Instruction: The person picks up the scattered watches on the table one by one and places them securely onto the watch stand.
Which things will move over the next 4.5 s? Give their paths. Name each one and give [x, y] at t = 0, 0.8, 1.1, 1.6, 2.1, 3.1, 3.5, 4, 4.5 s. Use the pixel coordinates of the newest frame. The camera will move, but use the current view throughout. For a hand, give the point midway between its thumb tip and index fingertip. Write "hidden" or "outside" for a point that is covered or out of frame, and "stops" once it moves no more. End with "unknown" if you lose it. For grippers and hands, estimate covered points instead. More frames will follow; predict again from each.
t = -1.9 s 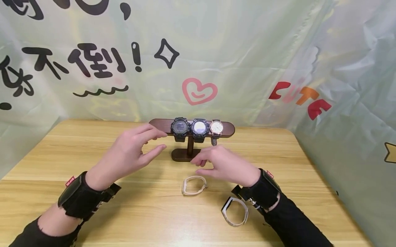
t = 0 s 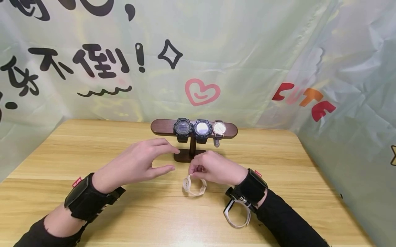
white analog watch with cream strap: [194, 185] [191, 174] [191, 169] [190, 164] [185, 162] [184, 170] [185, 168] [185, 158] [184, 152]
left hand: [180, 163] [181, 164] [184, 164] [191, 165] [187, 164] [188, 172] [187, 167] [187, 159] [188, 155]
right hand: [194, 178] [193, 166] [194, 162] [197, 158] [196, 160] [195, 173] [194, 173] [194, 166] [193, 161]

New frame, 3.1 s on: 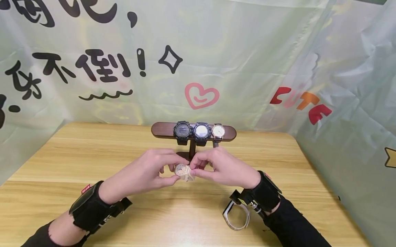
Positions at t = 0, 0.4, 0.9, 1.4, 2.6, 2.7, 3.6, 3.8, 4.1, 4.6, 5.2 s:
white analog watch with cream strap: [184, 172] [185, 169] [184, 160] [184, 154] [180, 153] [180, 153] [168, 144] [164, 140] [157, 136] [145, 129] [142, 127]
left hand: [187, 174] [187, 169] [187, 161] [188, 157] [187, 156] [186, 156] [173, 146] [169, 142] [163, 139] [150, 131] [146, 128]
right hand: [194, 174] [194, 175] [193, 168] [193, 162] [188, 165] [188, 165] [199, 157] [205, 152] [216, 146] [230, 137] [234, 133]

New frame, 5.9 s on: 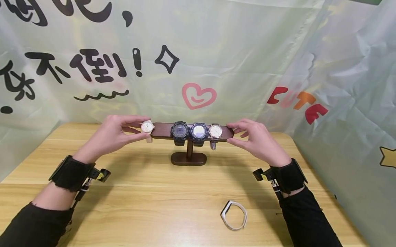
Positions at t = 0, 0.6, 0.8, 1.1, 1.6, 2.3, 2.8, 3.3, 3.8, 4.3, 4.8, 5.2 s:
white analog watch with cream strap: [147, 128] [153, 129] [155, 130] [158, 130] [163, 130] stops
left hand: [152, 129] [158, 130] [159, 131] [162, 131] [167, 131] [169, 132] [169, 132] [168, 132] [168, 132] [165, 130] [171, 139] [177, 149]
right hand: [231, 134] [231, 134] [231, 134] [231, 134] [231, 134] [231, 134] [231, 134] [231, 135] [236, 144] [236, 181] [237, 214] [232, 221]

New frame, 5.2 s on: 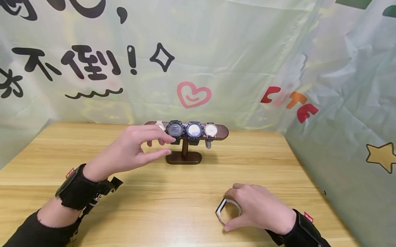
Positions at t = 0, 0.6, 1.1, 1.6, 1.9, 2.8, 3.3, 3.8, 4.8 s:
white fitness band with black screen: [228, 212] [225, 208] [222, 199] [222, 197] [222, 195] [219, 183] [216, 177] [213, 173] [212, 161]
left hand: [173, 148] [179, 158] [181, 166] [185, 170] [186, 173] [187, 175] [189, 176] [192, 175] [180, 155]
right hand: [228, 218] [224, 213] [224, 203] [223, 201] [223, 198] [220, 184] [216, 180] [214, 175] [214, 162]

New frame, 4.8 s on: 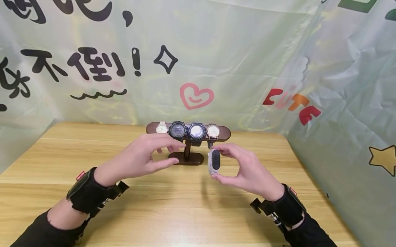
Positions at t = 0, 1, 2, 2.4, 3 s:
white fitness band with black screen: [214, 162] [221, 144] [240, 133] [234, 134] hidden
left hand: [183, 156] [155, 127] [157, 130] [158, 130] unknown
right hand: [216, 163] [223, 146] [243, 136] [236, 135] unknown

